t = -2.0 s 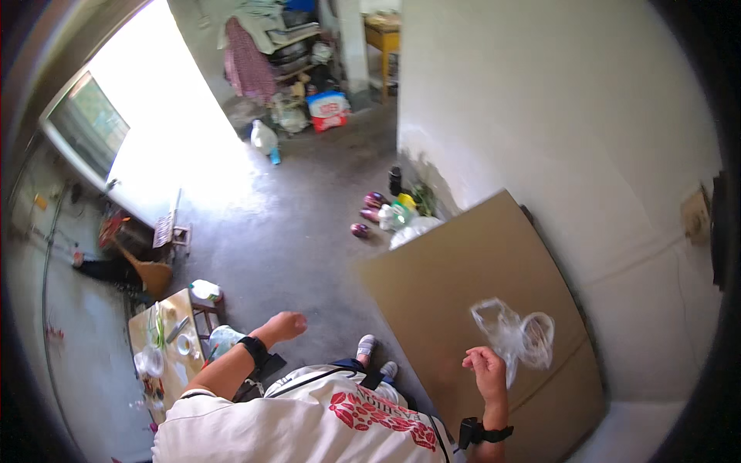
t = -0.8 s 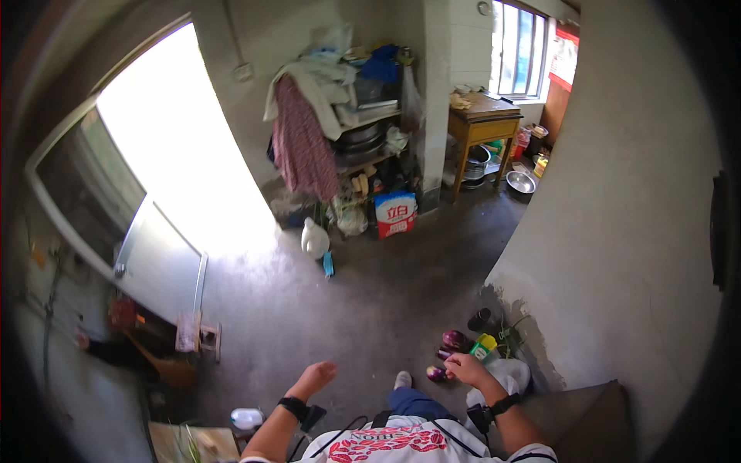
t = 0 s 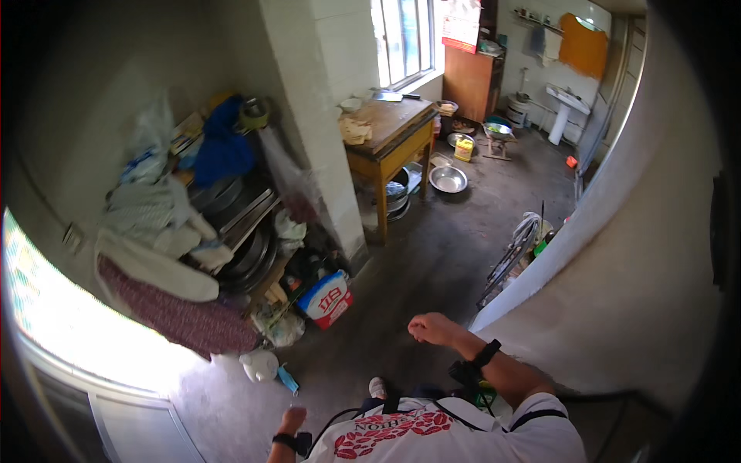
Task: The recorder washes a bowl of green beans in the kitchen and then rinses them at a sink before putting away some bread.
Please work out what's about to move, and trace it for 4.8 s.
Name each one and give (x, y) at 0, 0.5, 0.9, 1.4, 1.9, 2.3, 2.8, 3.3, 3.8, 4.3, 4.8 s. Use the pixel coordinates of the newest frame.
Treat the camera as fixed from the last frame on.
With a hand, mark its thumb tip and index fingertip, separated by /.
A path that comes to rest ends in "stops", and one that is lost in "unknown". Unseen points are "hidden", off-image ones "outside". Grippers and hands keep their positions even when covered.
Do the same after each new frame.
left hand: (304, 415)/(304, 417) (381, 246)/(383, 247) (410, 164)/(413, 167) (459, 133)/(461, 136) (471, 144)/(470, 146) (489, 148)/(488, 150) (569, 156)/(570, 158) (595, 176)/(595, 179) (607, 198)/(606, 198) (603, 210)/(603, 210) (597, 210)/(595, 210)
right hand: (411, 330)/(412, 331) (439, 210)/(436, 215) (467, 173)/(465, 178) (524, 166)/(522, 170) (544, 179)/(544, 184) (557, 202)/(556, 209) (565, 218)/(560, 221) (573, 227)/(569, 227) (566, 212)/(562, 214) (544, 196)/(539, 198) (563, 208)/(556, 208)

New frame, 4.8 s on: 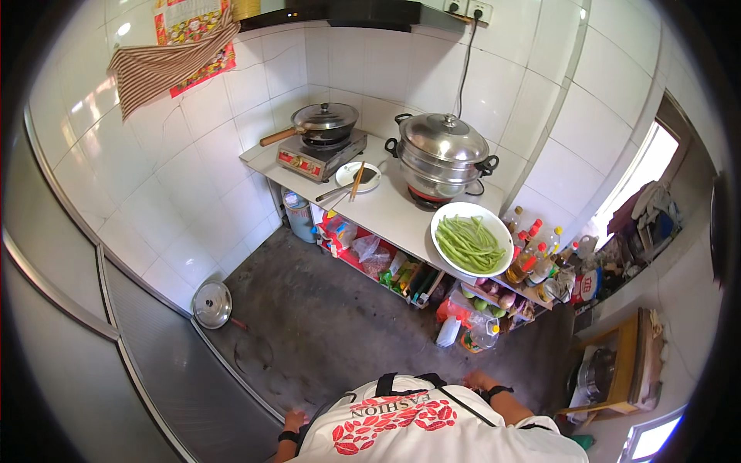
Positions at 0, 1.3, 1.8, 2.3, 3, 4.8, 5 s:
left hand: (303, 411)/(307, 413) (306, 387)/(305, 388) (330, 340)/(331, 344) (347, 306)/(348, 309) (349, 285)/(351, 288) (342, 293)/(343, 294) (340, 292)/(342, 293)
right hand: (459, 383)/(466, 385) (484, 336)/(486, 339) (459, 274)/(457, 244) (465, 268)/(460, 245) (455, 250)/(466, 235) (456, 236)/(461, 226) (444, 257)/(447, 238)

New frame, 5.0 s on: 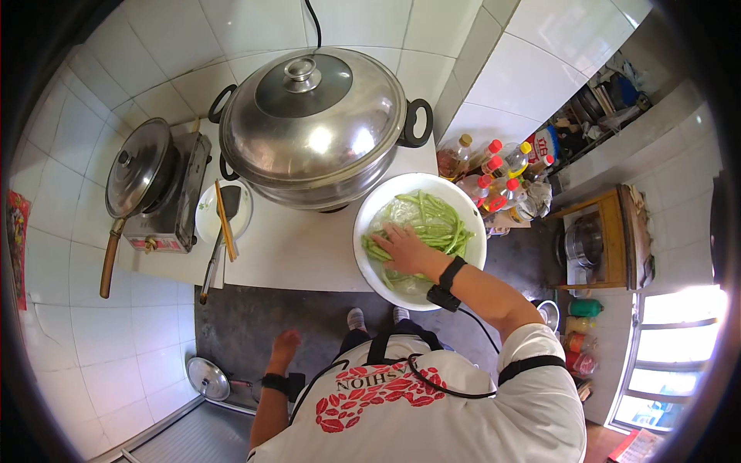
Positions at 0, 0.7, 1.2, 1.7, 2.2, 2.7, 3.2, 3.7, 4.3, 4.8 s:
bunch of long green beans: (421, 231) (409, 248) (409, 248) (410, 249) (409, 248) (409, 246) (411, 249) (408, 247) (410, 247) (414, 231)
right hand: (385, 260)/(376, 229) (409, 235)/(413, 211) (430, 244)/(423, 238) (439, 251)/(434, 239) (434, 238)/(429, 236) (415, 231)/(409, 223) (427, 209)/(428, 202) (409, 239)/(410, 220) (411, 274)/(401, 237) (419, 253)/(409, 220)

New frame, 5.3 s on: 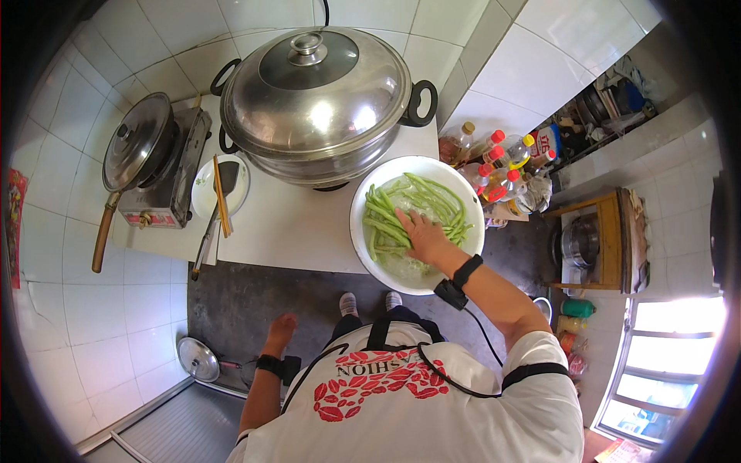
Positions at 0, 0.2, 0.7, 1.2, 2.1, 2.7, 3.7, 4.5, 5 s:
bunch of long green beans: (408, 214) (411, 213) (406, 227) (404, 228) (410, 229) (405, 225) (409, 230) (402, 220) (407, 223)
right hand: (408, 252)/(401, 208) (411, 249)/(402, 208) (421, 225)/(427, 204) (412, 217)/(426, 191) (414, 242)/(404, 209) (424, 237)/(419, 205) (417, 240)/(414, 220) (435, 259)/(422, 229) (451, 232)/(458, 222)

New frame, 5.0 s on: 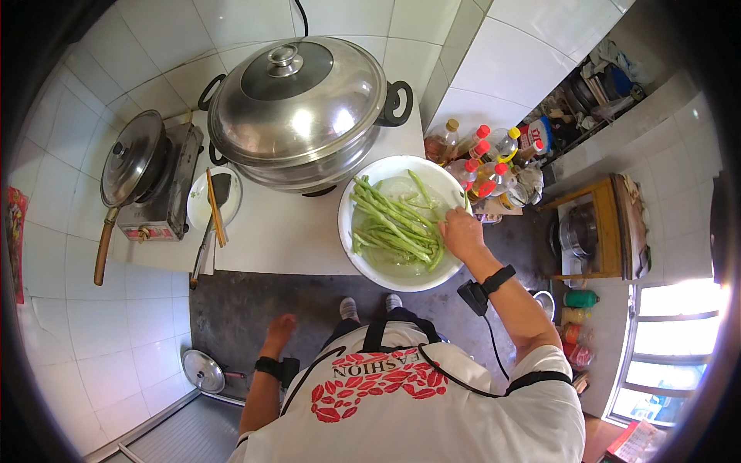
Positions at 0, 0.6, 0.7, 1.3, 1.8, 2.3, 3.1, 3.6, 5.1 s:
right hand: (440, 229)/(447, 219) (389, 230)/(391, 205) (401, 226)/(400, 205) (379, 230)/(375, 201) (390, 231)/(380, 206) (399, 253)/(388, 224) (408, 223)/(414, 188) (393, 260)/(388, 211) (400, 247)/(400, 234)

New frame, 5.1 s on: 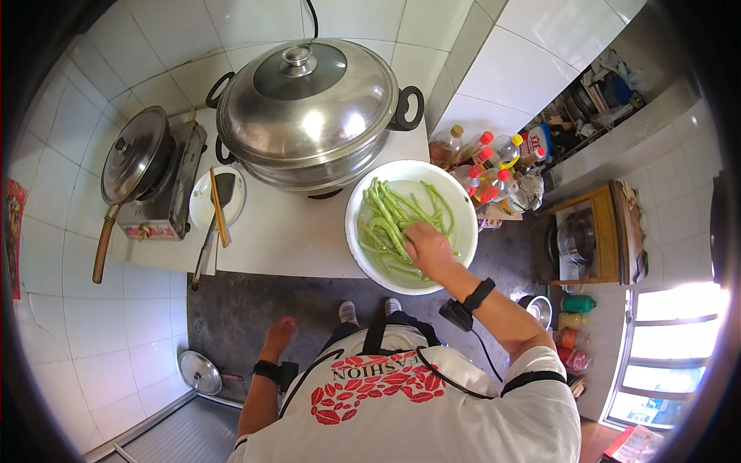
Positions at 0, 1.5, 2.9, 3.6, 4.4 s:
left hand: (291, 325)/(294, 322) (290, 326)/(292, 323) (305, 300)/(308, 299) (302, 299)/(305, 297) (387, 242)/(365, 232)
right hand: (405, 250)/(405, 237) (396, 249)/(391, 220) (456, 250)/(463, 237) (438, 206)/(444, 202) (403, 247)/(415, 197)

